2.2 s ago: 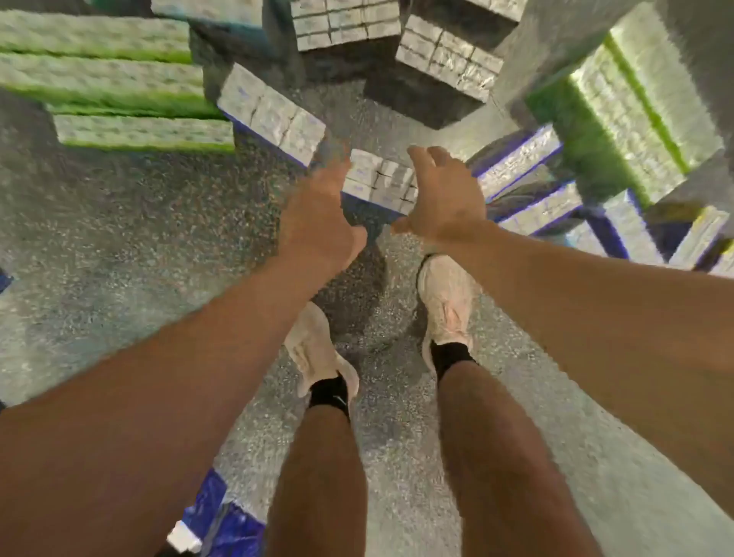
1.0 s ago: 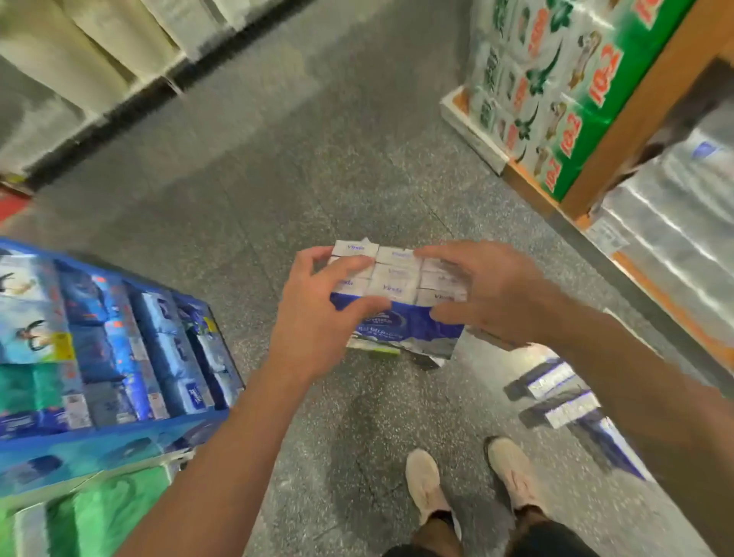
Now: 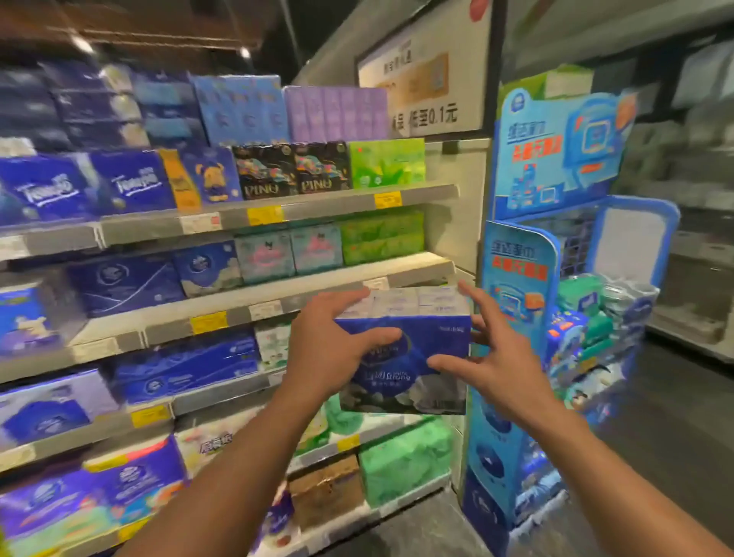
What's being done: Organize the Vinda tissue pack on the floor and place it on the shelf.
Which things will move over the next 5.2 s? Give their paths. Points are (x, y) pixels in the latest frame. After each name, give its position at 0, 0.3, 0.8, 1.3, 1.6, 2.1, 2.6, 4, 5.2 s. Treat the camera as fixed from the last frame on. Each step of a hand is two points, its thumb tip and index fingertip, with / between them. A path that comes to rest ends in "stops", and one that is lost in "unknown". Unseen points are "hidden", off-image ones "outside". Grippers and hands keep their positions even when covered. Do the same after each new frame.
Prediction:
dark blue Vinda tissue pack: (406, 350) (258, 303) (215, 268) (215, 271) (214, 271) (214, 272) (209, 257) stops
left hand: (399, 329)/(371, 288) (254, 293)/(217, 255) (200, 275)/(170, 254) (197, 265)/(182, 265) (198, 275)/(181, 266) (205, 287)/(182, 268) (226, 294)/(217, 282) unknown
right hand: (427, 365)/(453, 284) (285, 304)/(303, 249) (231, 273)/(242, 240) (226, 266)/(236, 263) (228, 279)/(236, 267) (235, 285)/(246, 277) (244, 290)/(259, 271) unknown

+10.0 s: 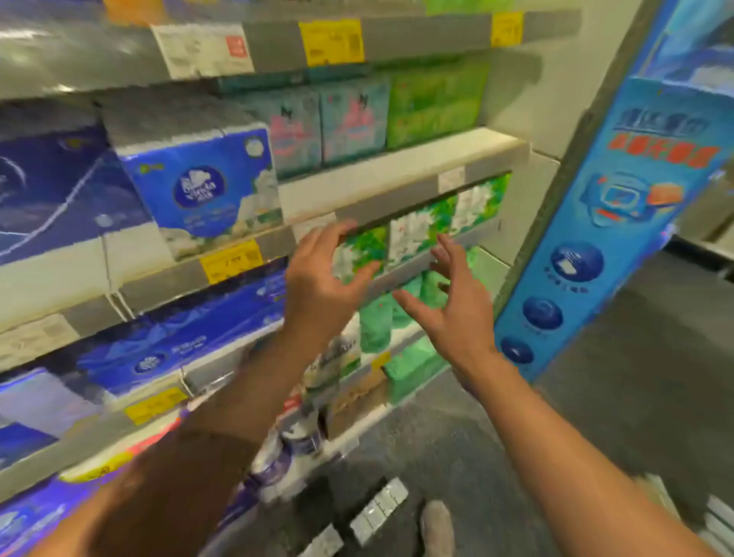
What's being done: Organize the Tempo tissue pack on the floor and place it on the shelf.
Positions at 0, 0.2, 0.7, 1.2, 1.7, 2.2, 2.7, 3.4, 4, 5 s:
left hand: (374, 265)/(354, 229) (557, 400)/(531, 342) unknown
right hand: (394, 293)/(436, 235) (555, 429)/(619, 378) unknown

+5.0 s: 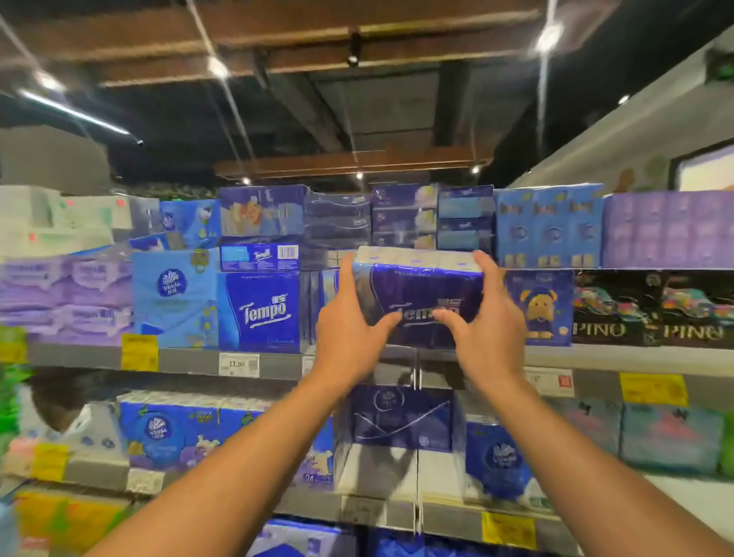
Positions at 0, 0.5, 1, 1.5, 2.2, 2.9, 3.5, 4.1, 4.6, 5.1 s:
blue Tempo tissue pack: (417, 299) (363, 306) (340, 305) (329, 315) stops
left hand: (400, 311)/(341, 249) (355, 329)/(330, 295) (354, 326)/(338, 298) (439, 452)/(443, 412) unknown
right hand: (436, 311)/(476, 254) (375, 304)/(407, 268) (367, 304)/(401, 267) (471, 478)/(505, 447) unknown

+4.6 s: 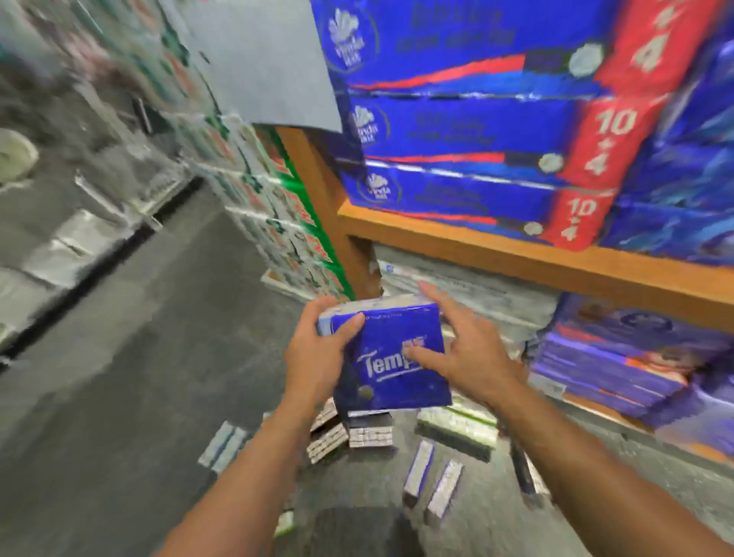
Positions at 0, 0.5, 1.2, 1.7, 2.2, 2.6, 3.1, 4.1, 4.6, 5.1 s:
blue Tempo tissue pack: (388, 355) outside hidden hidden hidden hidden hidden hidden hidden hidden
right hand: (403, 350)/(415, 282) outside unknown

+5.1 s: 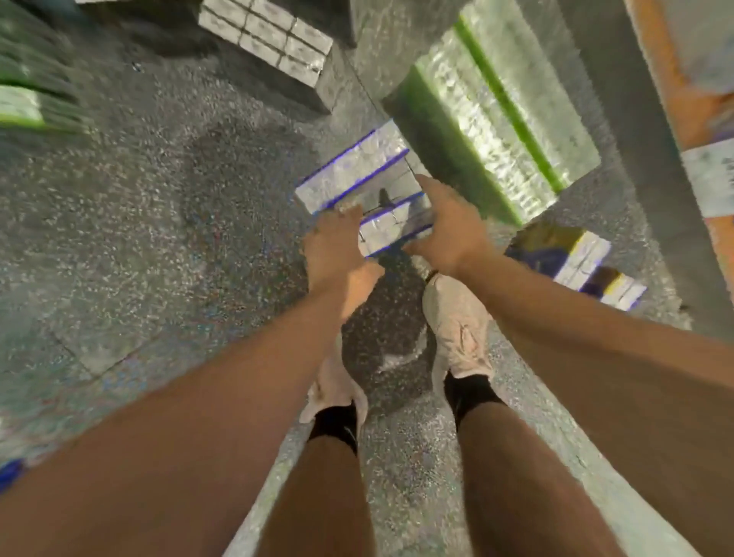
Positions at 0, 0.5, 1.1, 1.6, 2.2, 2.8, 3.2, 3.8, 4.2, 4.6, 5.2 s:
dark blue Tempo tissue pack: (393, 226) (388, 145) hidden hidden hidden hidden hidden hidden hidden hidden hidden
left hand: (389, 267)/(359, 214) (326, 221)/(330, 125) unknown
right hand: (405, 243)/(421, 179) (426, 177)/(465, 31) unknown

